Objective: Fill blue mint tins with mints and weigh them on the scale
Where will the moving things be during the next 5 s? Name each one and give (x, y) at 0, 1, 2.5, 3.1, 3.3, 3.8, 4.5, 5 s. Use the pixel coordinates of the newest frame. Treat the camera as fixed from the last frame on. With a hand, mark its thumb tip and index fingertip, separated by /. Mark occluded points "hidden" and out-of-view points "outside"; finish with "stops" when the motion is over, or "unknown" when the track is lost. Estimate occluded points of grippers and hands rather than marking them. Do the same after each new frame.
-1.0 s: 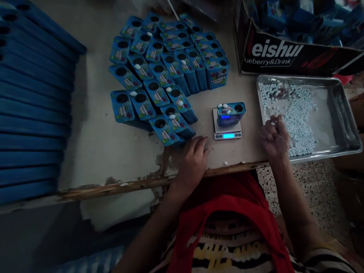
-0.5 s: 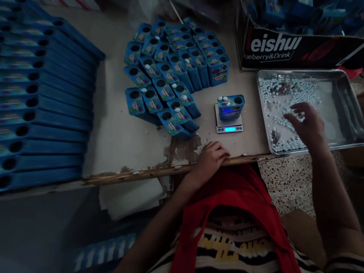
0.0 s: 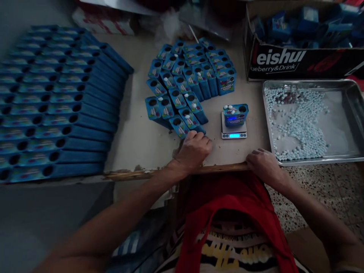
left hand: (203, 143)/(207, 147) (286, 113)/(298, 113) (232, 122)/(222, 104) (213, 140)/(214, 131) (215, 143)/(219, 136) (218, 151)/(224, 146) (208, 152)/(214, 149) (212, 155)/(219, 152)
right hand: (248, 161)/(249, 165) (313, 107)/(313, 111) (261, 104)/(259, 102) (270, 115)/(267, 107) (271, 114)/(271, 113) (277, 117)/(285, 116) (248, 107)/(243, 108) (241, 98)/(250, 94)

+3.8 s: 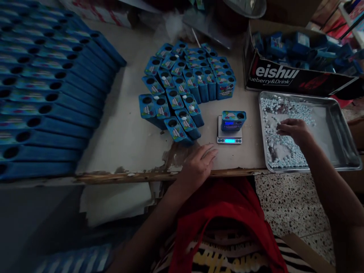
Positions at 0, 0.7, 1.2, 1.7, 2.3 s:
small white mint: hidden hidden (253, 110) (248, 110) (236, 117)
left hand: (212, 156)/(218, 151) (202, 157)/(208, 154) (205, 160)/(212, 157) (200, 158)/(208, 155) (233, 123)/(230, 108)
right hand: (271, 126)/(278, 126) (245, 115)/(240, 115) (240, 106)/(249, 103) (234, 104)/(244, 102) (240, 100)/(248, 100)

